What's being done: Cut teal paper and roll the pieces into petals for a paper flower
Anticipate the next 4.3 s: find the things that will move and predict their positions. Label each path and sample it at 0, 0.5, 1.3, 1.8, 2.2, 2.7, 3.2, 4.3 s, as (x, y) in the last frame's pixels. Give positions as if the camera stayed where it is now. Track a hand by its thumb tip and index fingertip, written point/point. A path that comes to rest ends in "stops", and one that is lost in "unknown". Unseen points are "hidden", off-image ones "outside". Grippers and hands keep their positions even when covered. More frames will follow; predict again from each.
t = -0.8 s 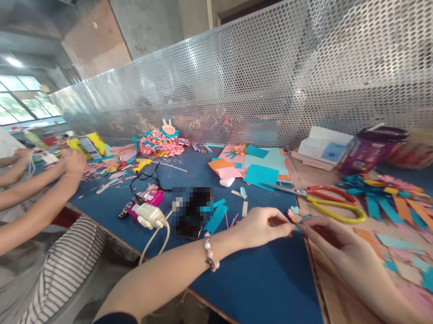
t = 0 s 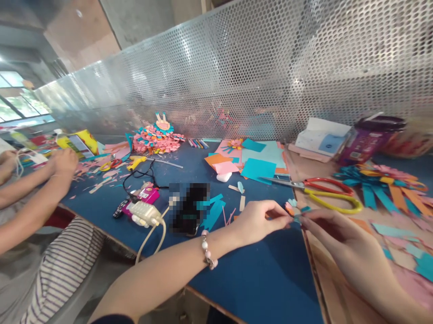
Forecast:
right hand: (304, 222)/(305, 220) (304, 218)/(303, 205) (309, 217)/(308, 210) (308, 218)/(306, 209) (300, 219)/(295, 213) (299, 219)/(298, 227) (297, 221)/(296, 226) (298, 222)/(302, 234)

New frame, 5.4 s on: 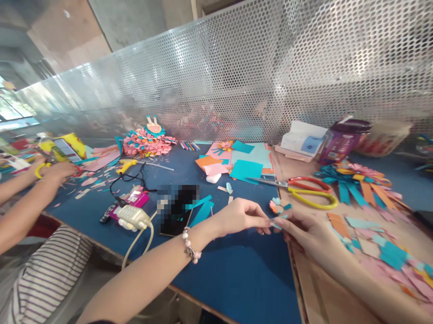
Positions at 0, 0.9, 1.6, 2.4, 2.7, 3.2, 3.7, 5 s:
left hand: (277, 225)/(270, 227) (272, 220)/(271, 222) (273, 216)/(276, 223) (273, 214)/(271, 220) (273, 216)/(275, 222) (275, 217)/(277, 222) (270, 214)/(276, 221) (269, 210)/(272, 219)
right hand: (276, 219)/(279, 230) (277, 225)/(276, 208) (284, 228)/(278, 225) (280, 220)/(278, 223) (280, 219)/(276, 223) (281, 219)/(275, 217) (287, 230)/(272, 216) (278, 214)/(276, 227)

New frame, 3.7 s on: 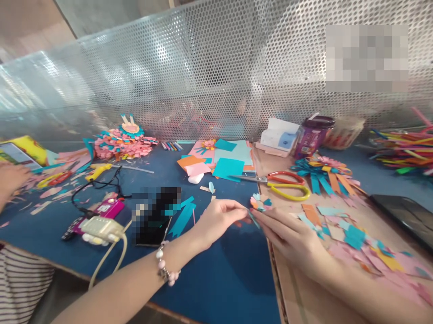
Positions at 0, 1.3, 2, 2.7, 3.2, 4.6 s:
right hand: (265, 226)/(251, 214) (256, 210)/(255, 224) (253, 214)/(254, 223) (254, 215)/(254, 224) (254, 215)/(254, 226) (257, 212)/(256, 226)

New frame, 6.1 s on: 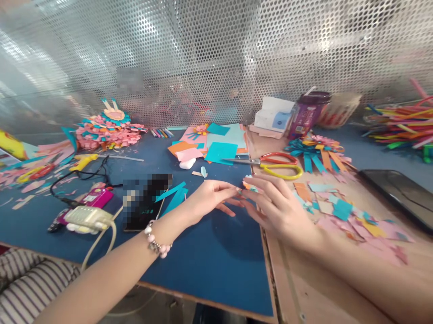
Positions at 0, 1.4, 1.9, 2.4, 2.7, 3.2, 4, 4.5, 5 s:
small light teal paper piece: (242, 193) (244, 192) (243, 192) (241, 191) (245, 192) (243, 194) (247, 189) (245, 195) (241, 207)
left hand: (242, 190)/(247, 194) (245, 192)/(246, 195) (243, 193)/(245, 196) (245, 194)/(246, 197) (243, 193)/(244, 196) (243, 195)/(243, 199) (249, 191)/(249, 194) (246, 188)/(254, 199) (247, 196)/(246, 207)
right hand: (248, 202)/(241, 195) (251, 196)/(247, 196) (250, 195)/(248, 194) (249, 194)/(245, 196) (248, 195)/(246, 194) (249, 194)/(248, 201) (252, 193)/(248, 190) (253, 203)/(244, 199) (250, 214)/(244, 210)

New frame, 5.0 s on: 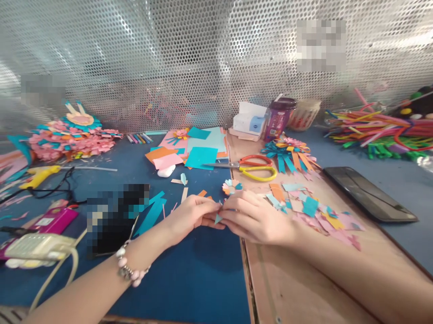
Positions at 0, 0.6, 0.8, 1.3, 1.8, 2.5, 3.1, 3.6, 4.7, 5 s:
small light teal paper piece: (219, 216) (216, 212) (216, 213) (216, 211) (216, 214) (218, 207) (220, 203) (219, 202) (222, 206) (224, 212)
left hand: (224, 204)/(224, 215) (223, 203)/(220, 210) (222, 203)/(221, 209) (220, 206)/(222, 205) (220, 210)/(218, 202) (219, 207)/(218, 197) (218, 206)/(216, 195) (217, 204)/(215, 193) (224, 211)/(225, 204) (224, 211)/(222, 210)
right hand: (227, 222)/(221, 218) (226, 220)/(219, 213) (226, 217)/(222, 212) (227, 216)/(219, 212) (225, 215)/(222, 215) (223, 207)/(220, 206) (224, 203)/(222, 206) (222, 204)/(224, 206) (229, 212)/(231, 216) (227, 215)/(229, 220)

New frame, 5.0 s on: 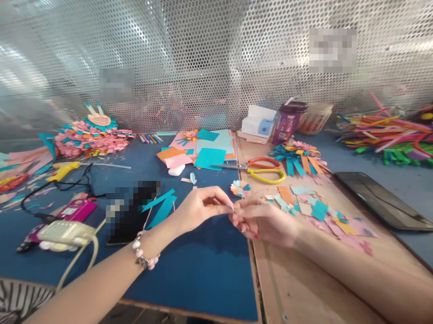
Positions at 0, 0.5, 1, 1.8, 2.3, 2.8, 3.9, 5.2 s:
small light teal paper piece: (233, 211) (229, 208) (232, 208) (231, 209) (231, 209) (232, 210) (230, 207) (221, 193)
left hand: (233, 209)/(231, 209) (228, 207)/(227, 209) (233, 205)/(231, 209) (232, 208)/(229, 211) (232, 207)/(231, 210) (232, 208)/(231, 211) (229, 204)/(228, 209) (220, 190)/(219, 196)
right hand: (236, 213)/(238, 218) (234, 209)/(231, 209) (235, 198)/(235, 205) (235, 197)/(238, 208) (235, 201)/(235, 207) (235, 203)/(235, 209) (244, 192)/(241, 193) (256, 191)/(249, 188)

